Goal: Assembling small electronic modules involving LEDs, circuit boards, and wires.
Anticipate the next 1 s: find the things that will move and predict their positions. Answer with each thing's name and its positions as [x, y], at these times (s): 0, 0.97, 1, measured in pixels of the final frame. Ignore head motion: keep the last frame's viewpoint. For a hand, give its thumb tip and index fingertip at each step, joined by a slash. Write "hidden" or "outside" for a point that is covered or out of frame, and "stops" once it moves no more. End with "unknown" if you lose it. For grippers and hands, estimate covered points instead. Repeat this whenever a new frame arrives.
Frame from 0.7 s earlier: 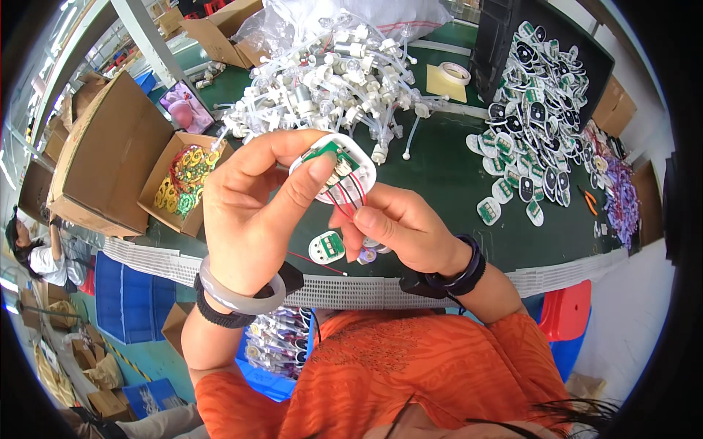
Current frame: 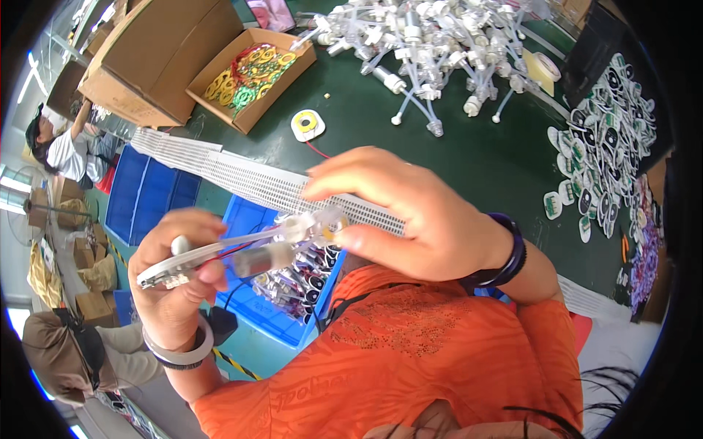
left hand: [227, 271]/[213, 235] [345, 209]/[343, 199] [346, 207]/[343, 196]
right hand: [348, 236]/[322, 200] [517, 193]/[510, 193] [518, 195]/[510, 194]

